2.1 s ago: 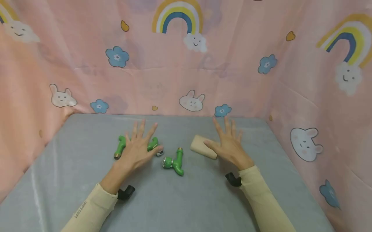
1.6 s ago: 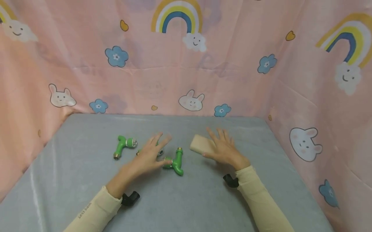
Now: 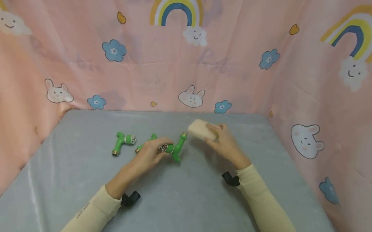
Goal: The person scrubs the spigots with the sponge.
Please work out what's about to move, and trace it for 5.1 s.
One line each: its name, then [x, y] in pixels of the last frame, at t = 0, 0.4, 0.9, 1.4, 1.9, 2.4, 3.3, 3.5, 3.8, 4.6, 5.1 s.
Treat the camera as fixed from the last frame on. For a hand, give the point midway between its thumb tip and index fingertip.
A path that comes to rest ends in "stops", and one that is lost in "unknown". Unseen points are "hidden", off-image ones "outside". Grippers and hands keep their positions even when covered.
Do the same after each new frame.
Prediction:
green spigot: [175, 149] [176, 145] [174, 141] [172, 142] [174, 144] [172, 142] [169, 135] [169, 136] [170, 135] [175, 139] [171, 143]
beige sponge: [203, 131] [206, 125] [196, 124] [200, 127] [200, 124] [188, 131] [200, 124] [188, 130] [193, 124] [193, 125] [186, 133]
left hand: [177, 149] [176, 144] [174, 139] [175, 142] [177, 146] [173, 137] [168, 139] [170, 139] [173, 138] [175, 142] [174, 140]
right hand: [208, 131] [210, 128] [207, 130] [207, 131] [206, 129] [201, 132] [205, 127] [199, 131] stops

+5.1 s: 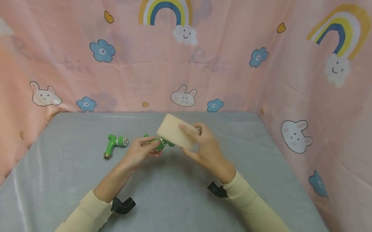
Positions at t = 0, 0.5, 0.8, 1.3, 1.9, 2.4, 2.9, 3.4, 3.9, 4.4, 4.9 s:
green spigot: [163, 143] [164, 138] [156, 135] [156, 128] [154, 127] [154, 127] [155, 128] [162, 146] [155, 138] [161, 139] [161, 141]
left hand: [166, 140] [166, 140] [162, 136] [157, 133] [155, 131] [156, 132] [157, 132] [167, 139] [165, 138] [162, 134] [164, 132]
right hand: [192, 132] [191, 133] [189, 134] [193, 133] [193, 133] [191, 133] [193, 133] [189, 134] [190, 135] [189, 134] [185, 136]

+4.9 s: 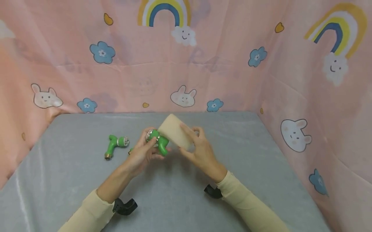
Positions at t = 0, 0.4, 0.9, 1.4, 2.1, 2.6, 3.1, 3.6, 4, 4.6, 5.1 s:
green spigot: [161, 141] [158, 138] [161, 136] [158, 138] [148, 144] [154, 144] [157, 144] [158, 146] [159, 147] [160, 143] [158, 138]
beige sponge: [177, 132] [187, 125] [187, 124] [187, 124] [173, 139] [176, 136] [183, 131] [179, 134] [174, 135] [179, 131] [182, 128]
left hand: [164, 132] [165, 136] [168, 139] [165, 140] [163, 140] [164, 141] [163, 141] [164, 142] [161, 139] [162, 140] [160, 138]
right hand: [185, 136] [193, 130] [193, 131] [193, 131] [186, 140] [187, 139] [192, 134] [188, 137] [185, 137] [189, 135] [191, 132]

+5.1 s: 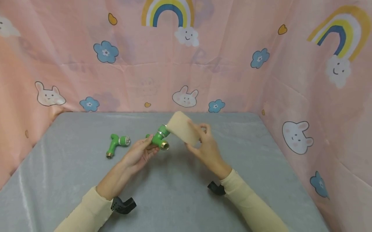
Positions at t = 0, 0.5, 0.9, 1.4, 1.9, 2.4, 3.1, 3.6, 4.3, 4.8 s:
green spigot: [160, 137] [160, 140] [158, 138] [160, 139] [162, 141] [165, 143] [157, 139] [158, 145] [160, 141] [159, 139]
beige sponge: [184, 128] [188, 126] [184, 130] [188, 128] [181, 136] [180, 139] [185, 131] [177, 136] [184, 130] [187, 126]
left hand: [161, 137] [163, 137] [164, 138] [166, 140] [168, 145] [168, 145] [163, 139] [162, 138] stops
right hand: [192, 132] [195, 132] [192, 134] [194, 133] [191, 139] [190, 140] [193, 136] [189, 137] [193, 134] [194, 132]

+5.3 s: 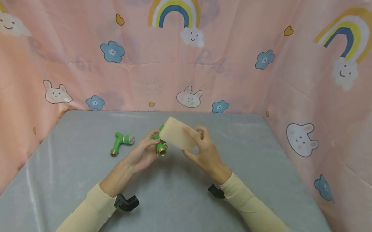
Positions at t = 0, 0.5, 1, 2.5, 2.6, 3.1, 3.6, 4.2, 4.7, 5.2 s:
green spigot: [161, 144] [161, 142] [155, 138] [166, 144] [167, 144] [165, 143] [167, 143] [166, 142] [163, 142] [160, 138]
beige sponge: [178, 134] [180, 132] [180, 132] [186, 128] [191, 124] [190, 125] [192, 125] [187, 130] [183, 134] [186, 129]
left hand: [165, 135] [168, 134] [165, 137] [172, 152] [172, 152] [170, 149] [170, 146] [168, 145] [163, 144] [160, 136]
right hand: [189, 138] [194, 135] [193, 138] [196, 133] stops

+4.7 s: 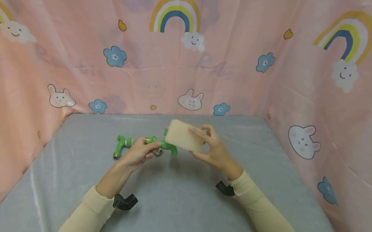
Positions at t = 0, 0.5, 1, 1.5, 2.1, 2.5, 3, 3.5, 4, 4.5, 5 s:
green spigot: [165, 144] [162, 140] [159, 138] [161, 139] [163, 143] [162, 142] [164, 142] [166, 142] [168, 145] [166, 148] [159, 147]
beige sponge: [185, 136] [187, 131] [191, 128] [195, 126] [184, 136] [187, 135] [186, 138] [187, 139] [195, 133] [188, 136] [178, 141]
left hand: [164, 146] [162, 139] [161, 135] [162, 138] [166, 138] [168, 139] [170, 142] [172, 144] [171, 144] [169, 141] [166, 140]
right hand: [198, 136] [198, 135] [199, 134] [201, 132] [195, 137] [196, 137] [196, 139] [195, 140] [199, 137] [196, 140] [191, 142]

